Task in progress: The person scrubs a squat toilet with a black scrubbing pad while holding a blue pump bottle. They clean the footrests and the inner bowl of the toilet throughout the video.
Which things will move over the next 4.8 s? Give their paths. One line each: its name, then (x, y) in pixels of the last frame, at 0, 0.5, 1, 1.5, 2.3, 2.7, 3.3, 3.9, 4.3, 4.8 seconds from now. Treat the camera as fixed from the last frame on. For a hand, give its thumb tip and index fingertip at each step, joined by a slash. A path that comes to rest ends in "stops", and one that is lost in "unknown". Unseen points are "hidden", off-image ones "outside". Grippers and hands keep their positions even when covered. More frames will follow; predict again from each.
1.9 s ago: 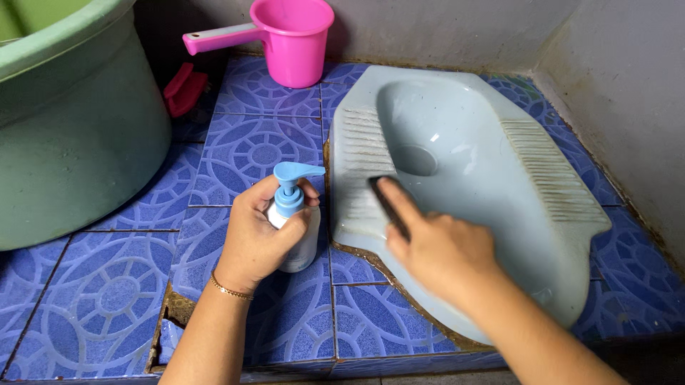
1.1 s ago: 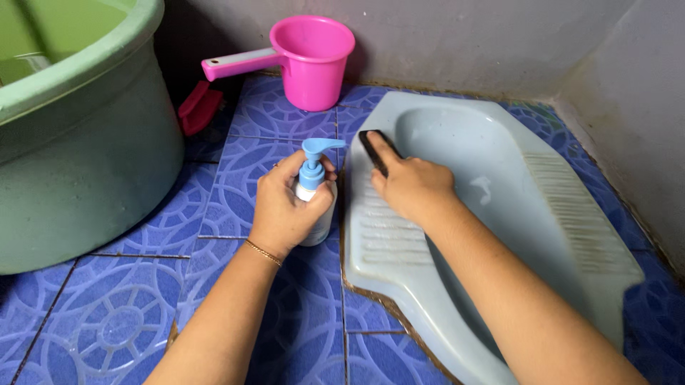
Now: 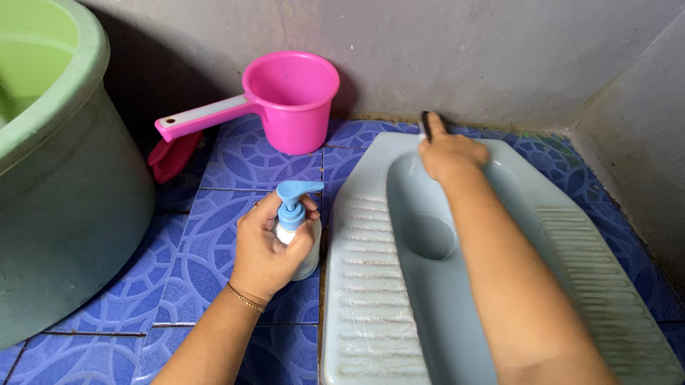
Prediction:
white bottle with blue pump: (298, 235) (295, 236) (296, 233) (296, 230) (294, 224) (296, 224) (292, 223) (290, 217) stops
black scrub brush: (428, 128) (521, 144) (379, 148) (338, 201) (528, 169) (568, 211) (593, 301) (593, 308) (571, 298) (561, 259)
left hand: (306, 225)/(311, 207) (305, 226)/(310, 205) (306, 221)/(309, 203) (305, 219)/(308, 200) (304, 213)/(305, 196) (303, 210)/(304, 192) (300, 204)/(303, 192) (298, 199)/(301, 187) stops
right hand: (426, 141)/(435, 114) (508, 152)/(530, 127) (374, 165)/(376, 125) (335, 221)/(324, 178) (513, 181)/(531, 147) (555, 222)/(571, 185) (588, 328)/(591, 268) (591, 336)/(594, 277) (573, 328)/(569, 268) (559, 283)/(560, 234)

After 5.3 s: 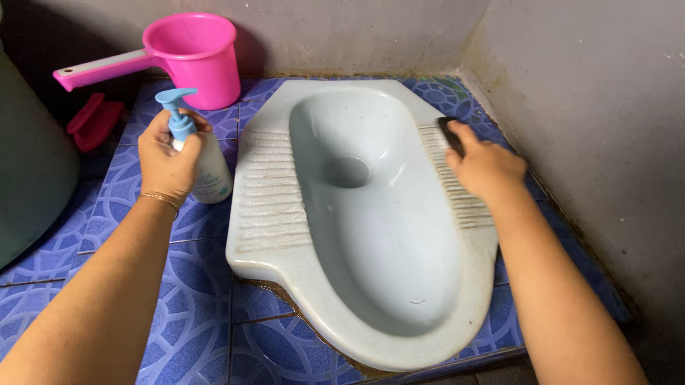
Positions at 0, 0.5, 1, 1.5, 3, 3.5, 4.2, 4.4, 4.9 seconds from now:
white bottle with blue pump: (198, 152) (198, 153) (198, 153) (198, 152) (196, 153) (200, 133) (246, 143) (243, 145) (187, 153)
black scrub brush: (453, 140) (445, 141) (458, 136) (460, 134) (485, 172) (464, 198) (455, 210) (469, 207) (301, 218)
left hand: (199, 136)/(199, 125) (200, 137)/(201, 125) (200, 136)/(201, 125) (201, 136)/(202, 124) (201, 136)/(200, 126) (200, 101)/(194, 93) (248, 114)/(252, 103) (254, 113)/(249, 106) (173, 94)/(186, 110)
right hand: (450, 154)/(458, 126) (441, 154)/(448, 125) (451, 150)/(462, 122) (453, 147)/(463, 119) (476, 184)/(488, 151) (464, 211)/(468, 173) (454, 226)/(455, 186) (462, 218)/(471, 178) (329, 208)/(334, 212)

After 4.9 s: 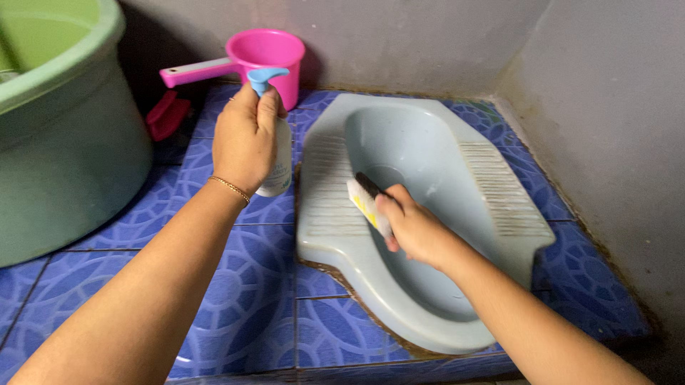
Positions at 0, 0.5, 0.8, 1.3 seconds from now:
white bottle with blue pump: (273, 141) (237, 163) (235, 168) (240, 160)
black scrub brush: (370, 203) (296, 210) (257, 213) (260, 201)
left hand: (273, 91)/(275, 105) (232, 122)/(239, 138) (229, 128)/(234, 138) (237, 132)/(243, 140)
right hand: (381, 202)/(381, 208) (265, 204)/(285, 181) (265, 213)/(284, 200) (249, 71)/(256, 104)

